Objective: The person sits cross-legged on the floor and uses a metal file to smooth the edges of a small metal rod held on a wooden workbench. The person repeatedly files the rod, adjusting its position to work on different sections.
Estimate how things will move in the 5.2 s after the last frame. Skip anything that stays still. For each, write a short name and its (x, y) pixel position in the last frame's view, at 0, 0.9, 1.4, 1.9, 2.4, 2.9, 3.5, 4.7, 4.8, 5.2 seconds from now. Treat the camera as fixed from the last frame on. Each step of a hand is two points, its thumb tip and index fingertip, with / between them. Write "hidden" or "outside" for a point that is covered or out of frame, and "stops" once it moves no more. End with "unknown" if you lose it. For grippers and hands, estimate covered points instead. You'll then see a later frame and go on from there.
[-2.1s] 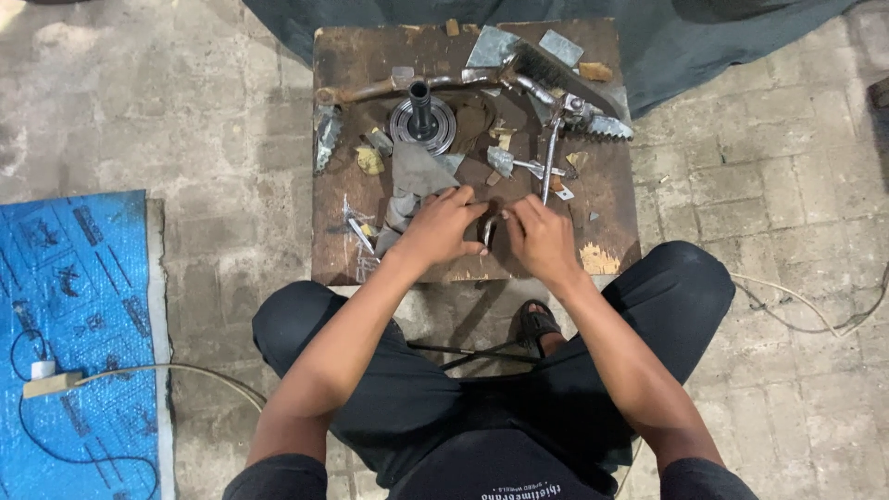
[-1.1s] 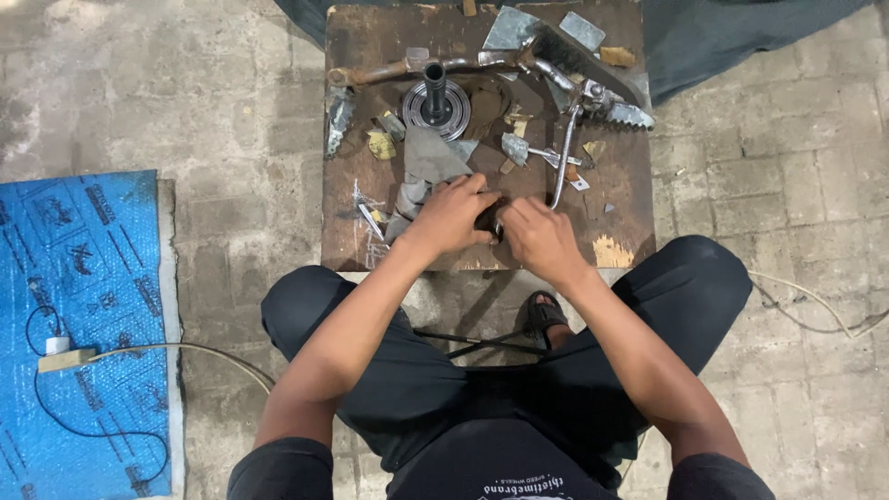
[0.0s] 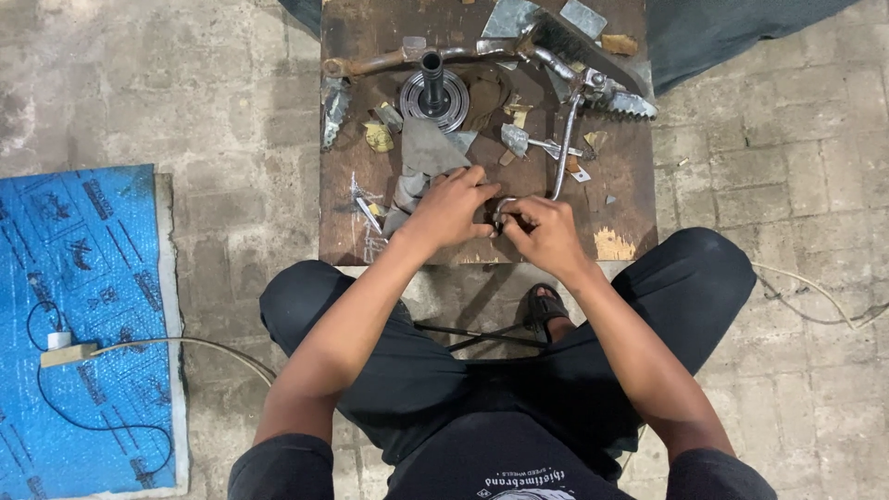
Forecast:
small piece of sandpaper: (503, 219) (502, 215) (498, 217) (497, 217) (498, 216) (497, 216) (495, 218) (563, 191) (563, 194) (552, 208)
right hand: (506, 216)/(503, 212) (512, 218)/(505, 209) (505, 213)/(500, 207) (503, 216)/(499, 210) (505, 212)/(501, 206) (502, 216)/(499, 210) (502, 222)/(499, 213) (566, 194)/(564, 184) (564, 198)/(564, 183) (553, 211)/(555, 202)

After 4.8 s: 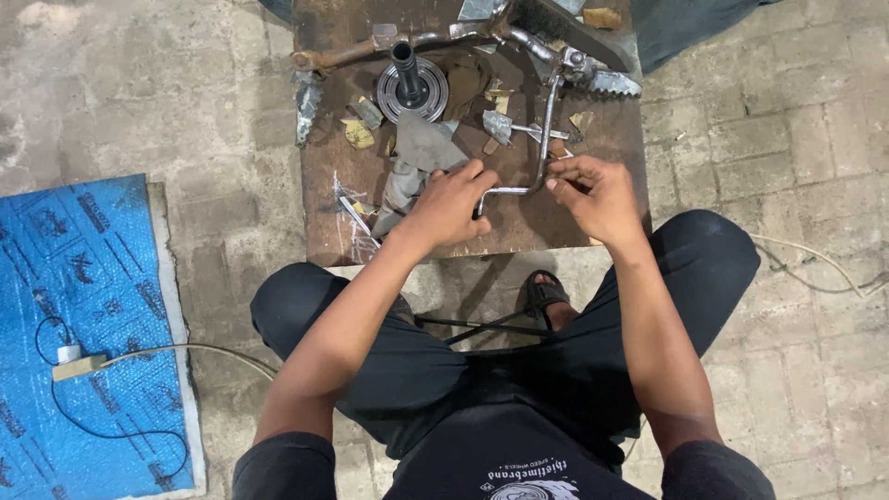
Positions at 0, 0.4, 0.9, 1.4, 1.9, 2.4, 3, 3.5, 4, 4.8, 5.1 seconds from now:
small piece of sandpaper: (550, 178) (540, 192) (549, 171) (543, 179) (542, 178) (541, 181) (537, 184) (539, 180) (542, 179) (540, 180) (537, 184)
right hand: (551, 181)/(551, 166) (541, 196)/(543, 187) (554, 174)/(557, 170) (546, 183)/(550, 178) (545, 181)/(548, 176) (543, 183)/(544, 177) (542, 186)/(541, 182) (543, 183)/(543, 179) (544, 180)/(548, 174) (541, 182)/(550, 177) (538, 186)/(546, 181)

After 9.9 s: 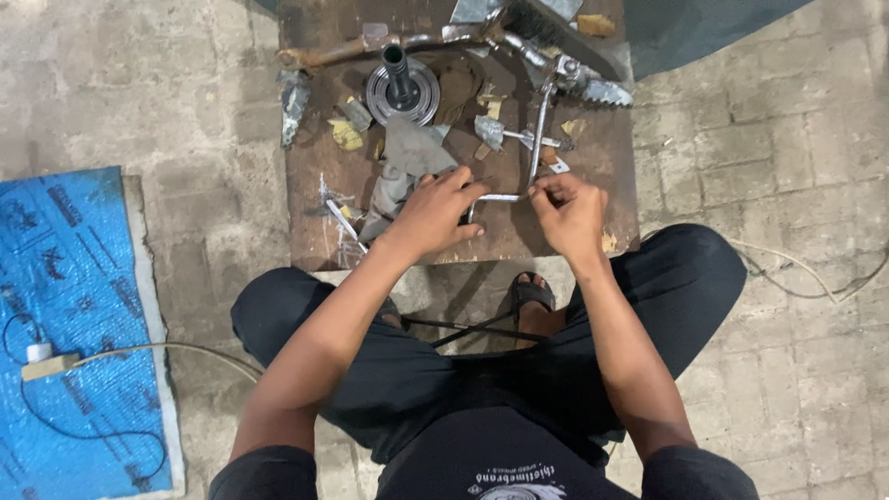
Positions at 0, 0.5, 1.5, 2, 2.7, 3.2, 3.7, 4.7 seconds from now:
small piece of sandpaper: (532, 187) (532, 187) (528, 195) (533, 189) (532, 190) (558, 171) (533, 193) (528, 196)
right hand: (533, 191)/(534, 186) (533, 190)/(533, 186) (533, 198)/(531, 191) (535, 193)/(533, 184) (534, 195)/(531, 185) (560, 177)/(565, 169) (537, 195)/(539, 189) (529, 195)/(524, 191)

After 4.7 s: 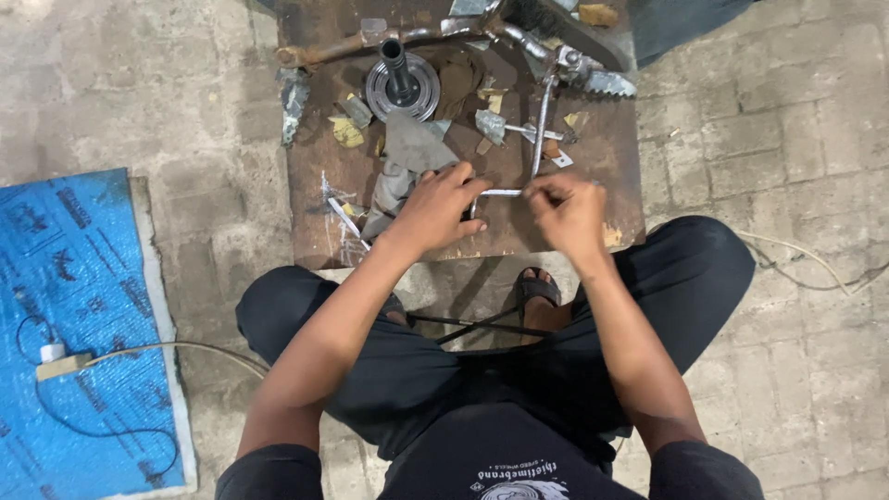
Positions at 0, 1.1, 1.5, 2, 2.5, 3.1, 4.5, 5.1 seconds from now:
small piece of sandpaper: (529, 192) (519, 191) (517, 195) (513, 196) (521, 196) (526, 197) (508, 199) (509, 199)
right hand: (531, 191)/(526, 186) (521, 194)/(517, 188) (520, 197)/(515, 190) (514, 199)/(511, 191) (520, 198)/(517, 192) (526, 200)/(523, 190) (509, 202)/(512, 198) (506, 200)/(511, 197)

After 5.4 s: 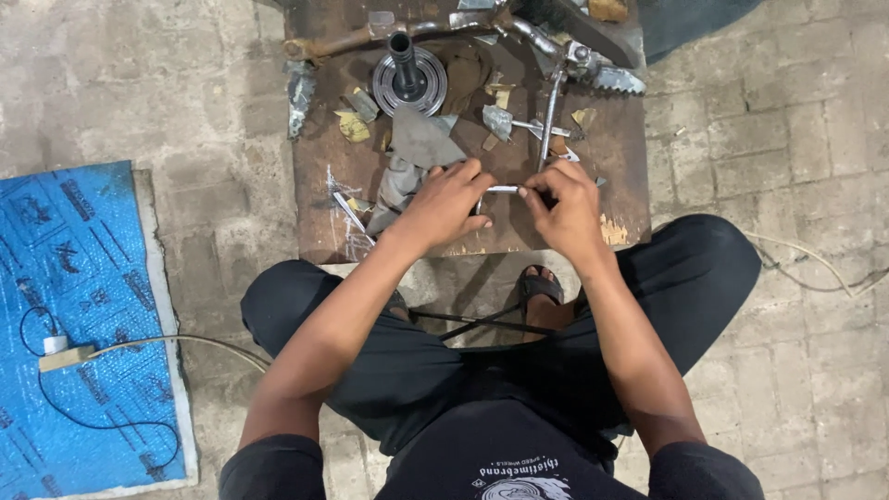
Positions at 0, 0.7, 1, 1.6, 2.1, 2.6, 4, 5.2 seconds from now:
small piece of sandpaper: (524, 189) (523, 190) (521, 192) (533, 184) (547, 175) (536, 194) (544, 186) (547, 174)
right hand: (523, 190)/(528, 187) (524, 193)/(528, 188) (521, 196)/(525, 191) (533, 185)/(537, 183) (549, 178)/(550, 176) (540, 192)/(536, 188) (544, 187)/(540, 180) (549, 178)/(543, 171)

